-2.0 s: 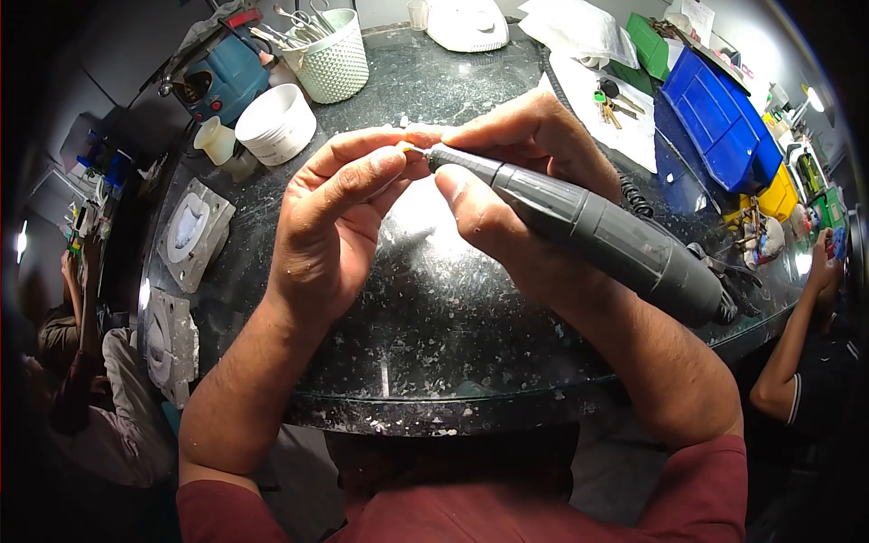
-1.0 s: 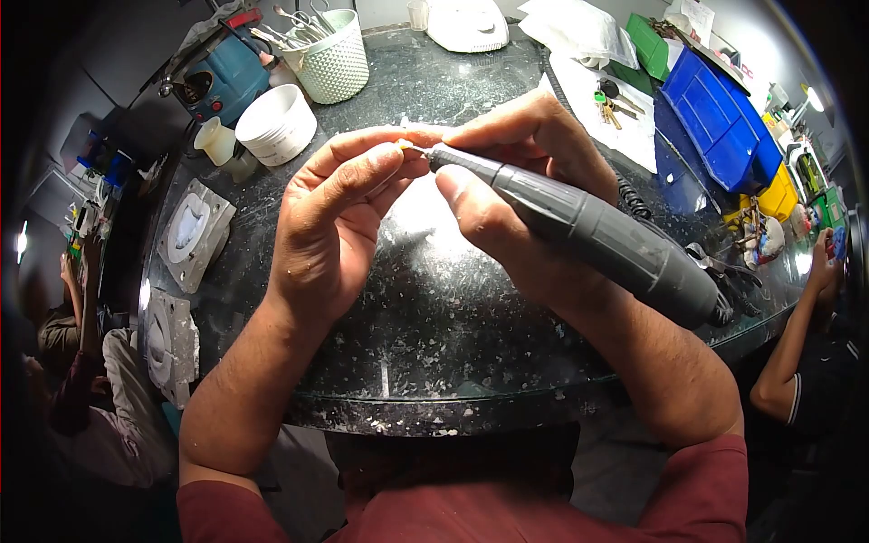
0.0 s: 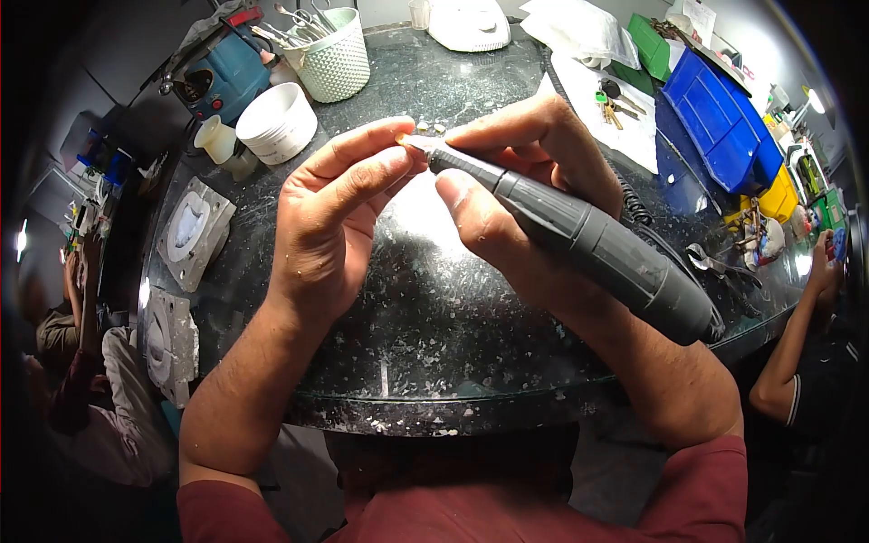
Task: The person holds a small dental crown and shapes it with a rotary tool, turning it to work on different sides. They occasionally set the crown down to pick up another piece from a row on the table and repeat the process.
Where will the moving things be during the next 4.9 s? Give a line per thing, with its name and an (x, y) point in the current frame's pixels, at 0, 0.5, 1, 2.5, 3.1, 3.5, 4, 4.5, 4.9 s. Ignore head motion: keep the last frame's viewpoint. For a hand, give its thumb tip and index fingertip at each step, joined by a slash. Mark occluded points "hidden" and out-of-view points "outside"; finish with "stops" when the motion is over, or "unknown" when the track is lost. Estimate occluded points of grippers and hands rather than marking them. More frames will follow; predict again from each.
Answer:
gray rotary tool: (576, 231) (592, 218) (588, 216) (578, 210) (571, 212) (584, 214) (592, 215) stops
small dental crown: (403, 140) (404, 143) (404, 144) (407, 150) (399, 145) (398, 144) (402, 146) (410, 156) (412, 156)
left hand: (377, 156)/(398, 125) (380, 156)/(397, 120) (378, 163)/(398, 129) (378, 168)/(397, 137) (378, 164)/(390, 116) (373, 163)/(394, 123) (381, 164)/(395, 129) (403, 176)/(378, 111) (405, 173)/(378, 116)
right hand: (458, 187)/(468, 147) (467, 180)/(470, 144) (464, 179)/(464, 149) (450, 181)/(459, 149) (440, 190)/(452, 146) (461, 180)/(461, 149) (462, 183)/(465, 153) (454, 181)/(477, 157) (446, 185)/(469, 159)

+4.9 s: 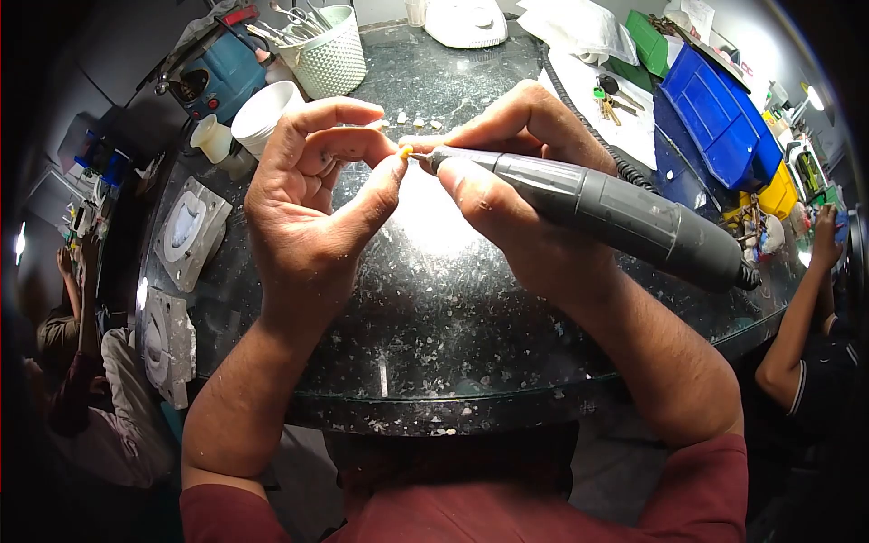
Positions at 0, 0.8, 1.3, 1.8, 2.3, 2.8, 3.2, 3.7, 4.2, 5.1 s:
gray rotary tool: (589, 205) (586, 204) (582, 205) (569, 206) (583, 205) (587, 201) (577, 205) (576, 202) (581, 204) (617, 158)
small dental crown: (406, 152) (403, 152) (395, 142) (395, 142) (401, 142) (402, 141) (398, 138) (399, 141) (391, 139) (356, 110)
left hand: (400, 169)/(371, 112) (398, 171)/(374, 114) (364, 158)/(394, 123) (369, 160)/(391, 127) (381, 160)/(392, 130) (367, 152)/(399, 123) (350, 151)/(393, 124) (360, 152)/(398, 127) (344, 147)/(390, 124) (347, 111)/(351, 104)
right hand: (440, 181)/(464, 155) (438, 182)/(463, 156) (456, 174)/(455, 149) (448, 176)/(451, 144) (460, 174)/(465, 132) (460, 171)/(469, 126) (449, 169)/(452, 138) (435, 176)/(454, 139) (451, 170)/(457, 140) (501, 98)/(522, 82)

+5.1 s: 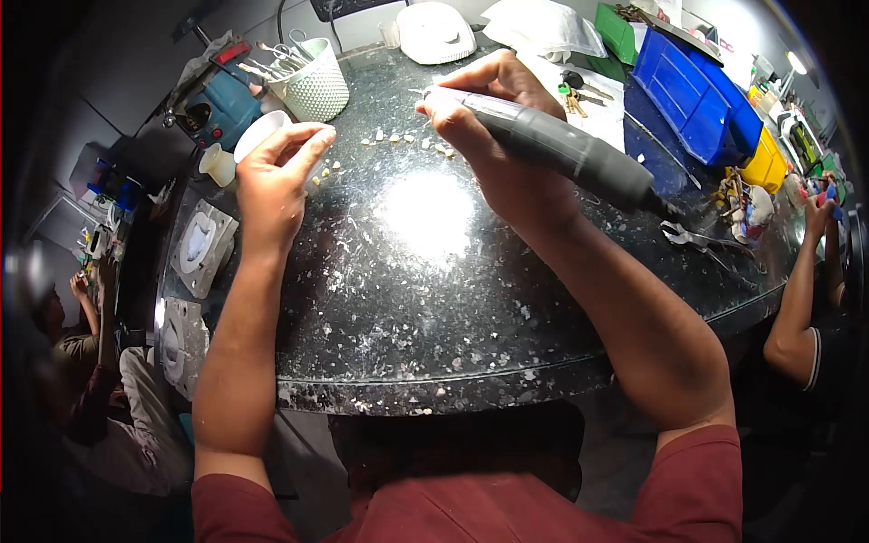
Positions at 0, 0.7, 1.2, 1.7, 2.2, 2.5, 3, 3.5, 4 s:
gray rotary tool: (546, 143) (548, 139) (543, 149) (488, 192) (490, 189) (494, 180) (489, 194) (490, 202) (492, 201)
small dental crown: (333, 133) (352, 144) stops
small dental crown: (337, 166) (337, 166) (353, 142) (370, 182) (371, 178) (369, 172) (367, 167) stops
left hand: (325, 135)/(328, 129) (328, 147)/(327, 131) (343, 153)/(344, 143) (357, 187)/(358, 163) (356, 182)/(363, 165) (354, 181)/(368, 164) (343, 175)/(359, 163) (333, 177)/(354, 162) (333, 178)/(351, 159)
right hand: (429, 110)/(453, 92) (427, 108)/(453, 89) (420, 115)/(444, 94) (381, 182)/(394, 152) (381, 182)/(397, 154) (384, 171)/(402, 145) (379, 184)/(392, 154) (379, 192)/(394, 161) (380, 187)/(395, 162)

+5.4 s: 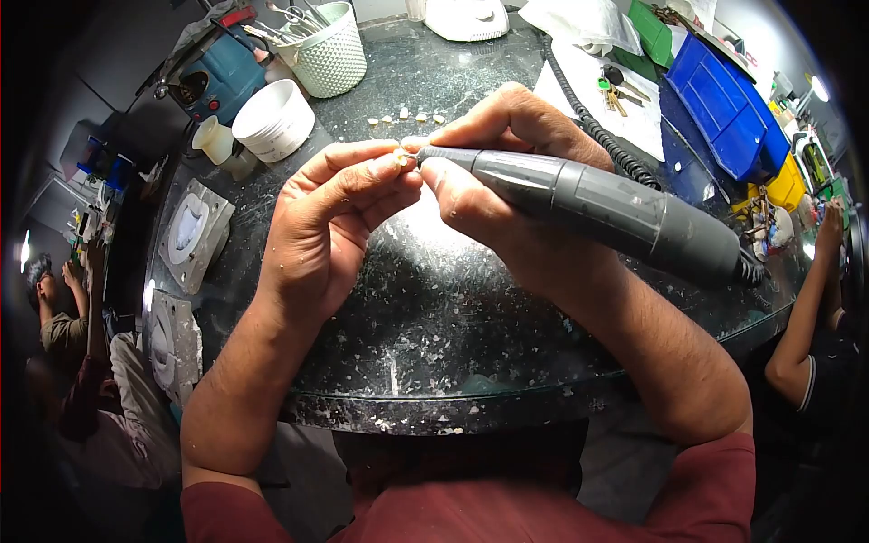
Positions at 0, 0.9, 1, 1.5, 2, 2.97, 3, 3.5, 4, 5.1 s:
right hand: (440, 179)/(448, 153) (434, 178)/(459, 154) (434, 179)/(459, 155) (456, 174)/(456, 154) (440, 178)/(464, 158) (437, 178)/(464, 161) (437, 178)/(464, 160) (434, 181)/(462, 158) (437, 179)/(461, 158) (439, 182)/(466, 163)

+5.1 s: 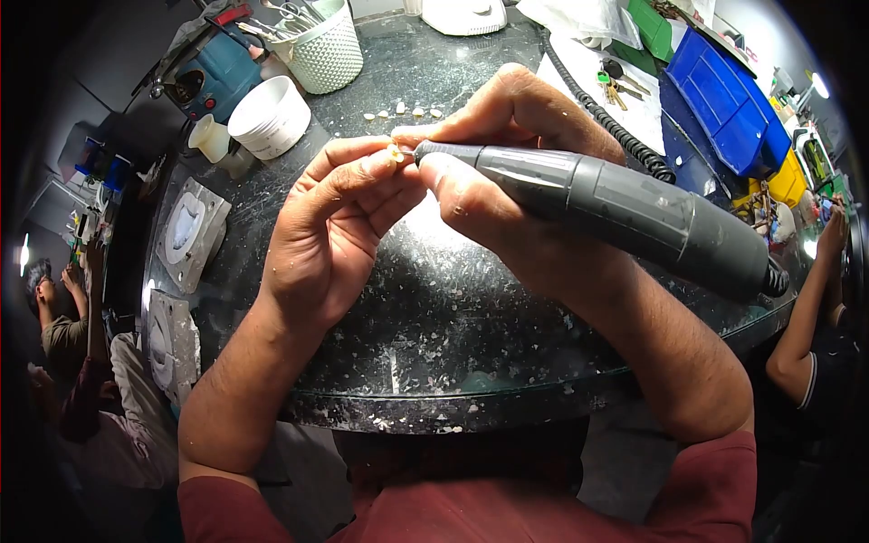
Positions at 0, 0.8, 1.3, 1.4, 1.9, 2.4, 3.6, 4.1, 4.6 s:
gray rotary tool: (595, 201) (587, 213) (587, 209) (588, 206) (586, 209) (584, 209) (585, 203) (580, 208) (575, 207)
right hand: (435, 175)/(462, 156) (440, 177)/(443, 152) (444, 177)/(447, 146) (443, 177)/(446, 145) (439, 176)/(442, 147) (438, 178)/(440, 149) (431, 174)/(450, 146) (439, 176)/(444, 148) (434, 176)/(439, 141)

